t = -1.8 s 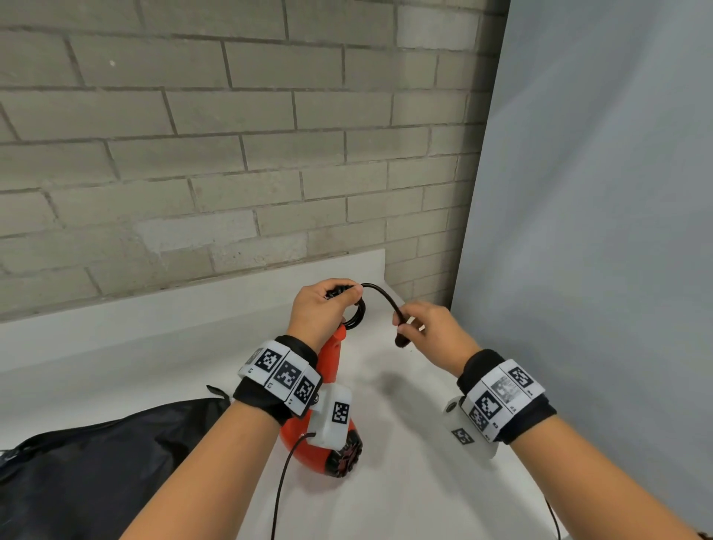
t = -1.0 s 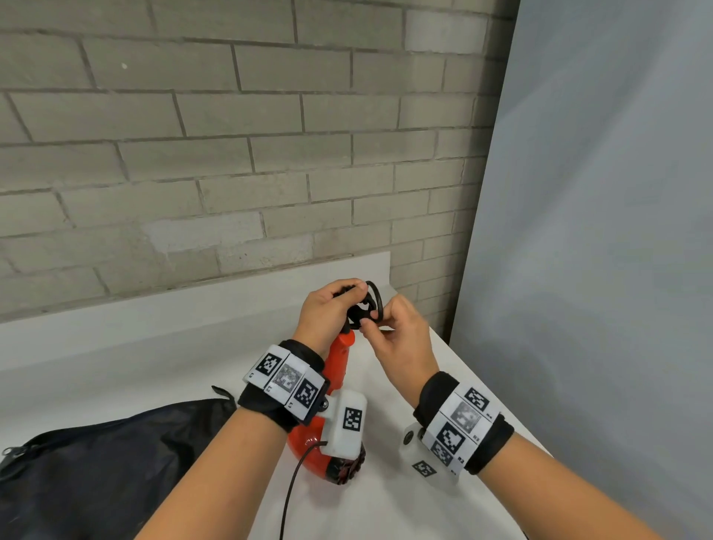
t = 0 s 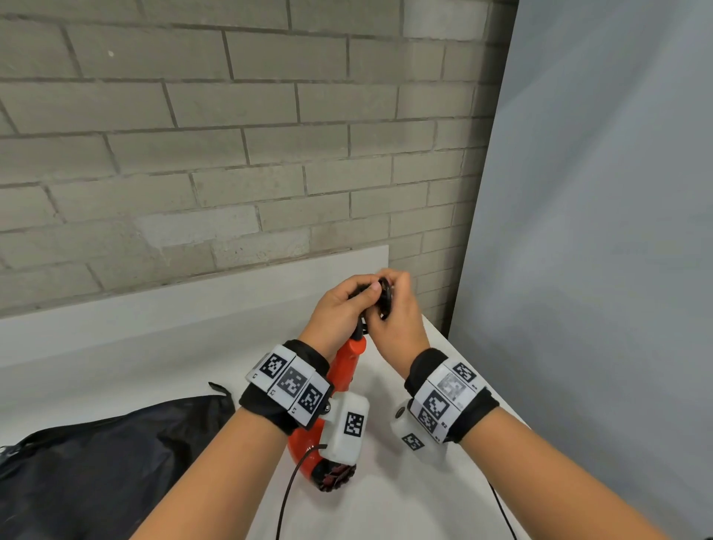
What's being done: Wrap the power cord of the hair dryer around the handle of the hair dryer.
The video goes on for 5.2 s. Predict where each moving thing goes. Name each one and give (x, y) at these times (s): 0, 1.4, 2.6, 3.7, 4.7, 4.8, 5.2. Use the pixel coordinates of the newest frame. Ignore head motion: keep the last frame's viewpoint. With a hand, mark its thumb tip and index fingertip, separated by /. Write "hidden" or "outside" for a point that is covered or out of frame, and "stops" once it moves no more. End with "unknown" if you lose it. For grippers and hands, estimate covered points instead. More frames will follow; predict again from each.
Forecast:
left hand: (376, 284)/(386, 282) (367, 300)/(367, 284) (352, 279)/(365, 274) (368, 311)/(376, 284) (373, 288)/(381, 270) (376, 295)/(382, 270) (379, 288)/(390, 274)
right hand: (369, 299)/(378, 286) (387, 273)/(386, 279) (351, 308)/(370, 267) (365, 291)/(368, 270) (375, 295)/(389, 282) (380, 296)/(397, 284) (377, 307)/(372, 286)

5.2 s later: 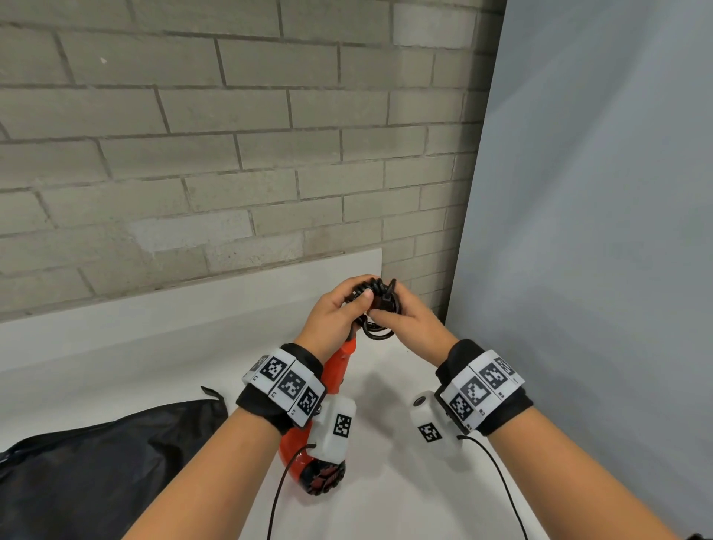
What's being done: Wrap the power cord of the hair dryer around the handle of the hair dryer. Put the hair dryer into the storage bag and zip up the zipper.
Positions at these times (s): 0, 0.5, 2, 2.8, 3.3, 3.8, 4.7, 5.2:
red hair dryer with black cord: (317, 414) (314, 417) (381, 366) (389, 376) (386, 373) (378, 368) stops
black zippered storage bag: (91, 483) (91, 483) (91, 483) (91, 483) (91, 483) (55, 527) (41, 438) (154, 390)
left hand: (369, 291)/(380, 277) (364, 293)/(376, 281) (311, 322)/(316, 307) (290, 389)/(290, 397) (282, 401)/(268, 391) (156, 443)/(152, 415) (208, 387)/(210, 384) (171, 367)/(171, 337)
right hand: (368, 310)/(363, 288) (382, 330)/(371, 320) (396, 391)/(376, 357) (394, 415)/(375, 365) (372, 407)/(361, 370) (207, 443)/(203, 410) (260, 367)/(245, 375) (311, 348)/(298, 322)

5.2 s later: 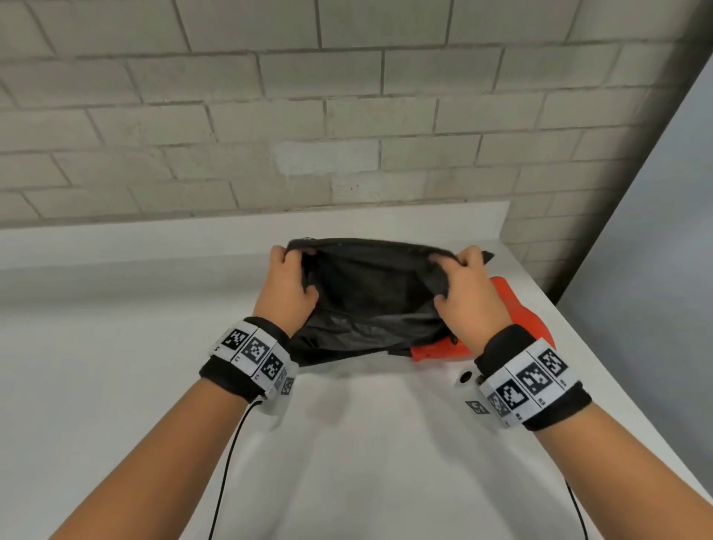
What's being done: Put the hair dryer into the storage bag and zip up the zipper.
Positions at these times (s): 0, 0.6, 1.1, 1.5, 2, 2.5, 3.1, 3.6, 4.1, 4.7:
red hair dryer with black cord: (513, 326) (513, 326) (513, 326) (504, 334) (506, 312) (541, 228) (482, 251) (437, 270) (421, 285) (450, 295)
black zippered storage bag: (373, 303) (374, 313) (360, 301) (338, 308) (362, 318) (401, 328) (420, 331) (407, 322) (417, 320) (483, 309)
left hand: (311, 283)/(312, 256) (298, 343)/(304, 318) (311, 313)/(302, 283) (318, 323)/(302, 295) (341, 356)/(324, 294) (349, 339)/(358, 297) (372, 325)/(384, 304) (334, 294)/(343, 274) (337, 261)/(346, 248) (457, 288)/(449, 225)
right hand: (441, 293)/(429, 264) (447, 298)/(430, 271) (449, 289)/(450, 278) (441, 346)/(470, 322) (456, 322)/(468, 328) (478, 249)/(501, 233) (446, 314)/(455, 298) (450, 334)/(438, 329) (454, 339)/(434, 339) (449, 340)/(421, 333)

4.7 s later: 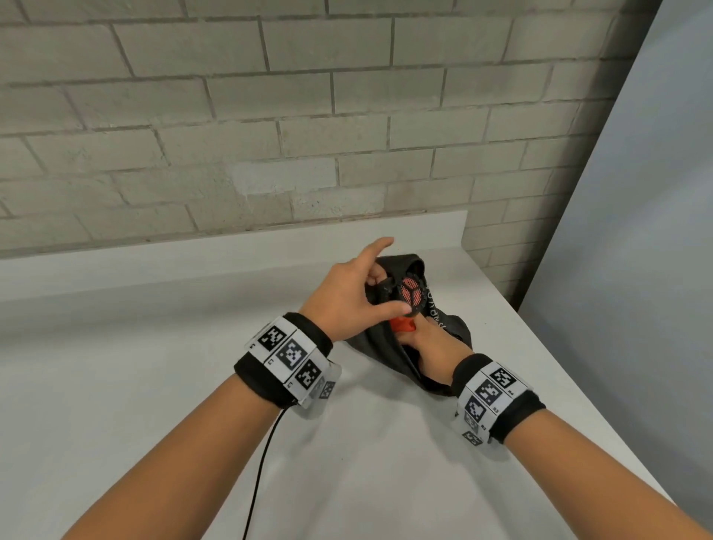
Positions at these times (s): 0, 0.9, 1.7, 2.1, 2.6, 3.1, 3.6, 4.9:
red hair dryer with black cord: (407, 308) (384, 308) (354, 288) hidden hidden hidden hidden hidden
black zippered storage bag: (396, 336) (382, 330) (400, 314) (382, 314) (363, 320) (380, 322) (373, 326) (364, 322)
left hand: (407, 303)/(397, 241) (372, 318)/(366, 254) (360, 316)/(353, 256) (325, 281)/(326, 267) (313, 274)/(315, 284) (307, 305)/(326, 290) (316, 306)/(327, 287) (288, 298)/(305, 295)
right hand: (410, 352)/(383, 347) (437, 351)/(432, 338) (483, 244)/(473, 248) (478, 249)/(469, 252) (343, 279)/(337, 270) (290, 304)/(312, 299) (306, 287)/(313, 303) (454, 236)/(461, 244)

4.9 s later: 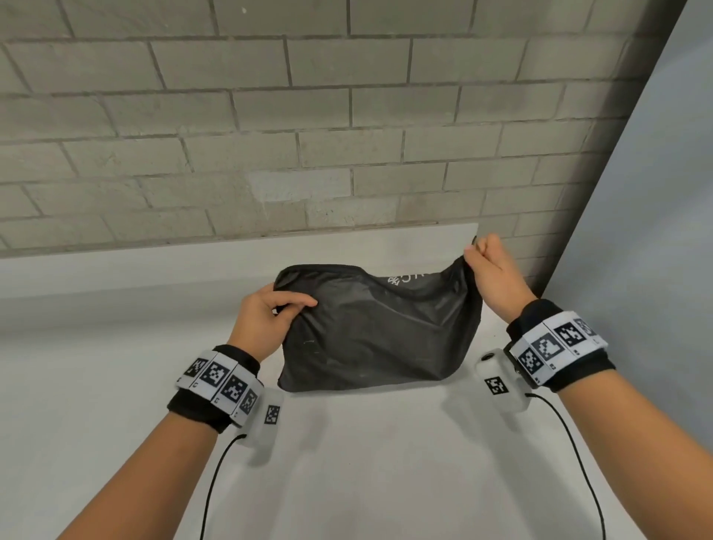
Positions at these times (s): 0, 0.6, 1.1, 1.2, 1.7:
black zippered storage bag: (377, 328) (358, 324) (362, 294) (362, 289) (368, 291)
left hand: (303, 302)/(321, 300) (273, 289)/(287, 280) (299, 275)/(299, 255) (304, 271)/(300, 249) (317, 272)/(313, 257)
right hand: (466, 248)/(473, 256) (458, 258)/(442, 271) (428, 240)/(417, 238) (425, 240)/(414, 238) (419, 260)/(417, 249)

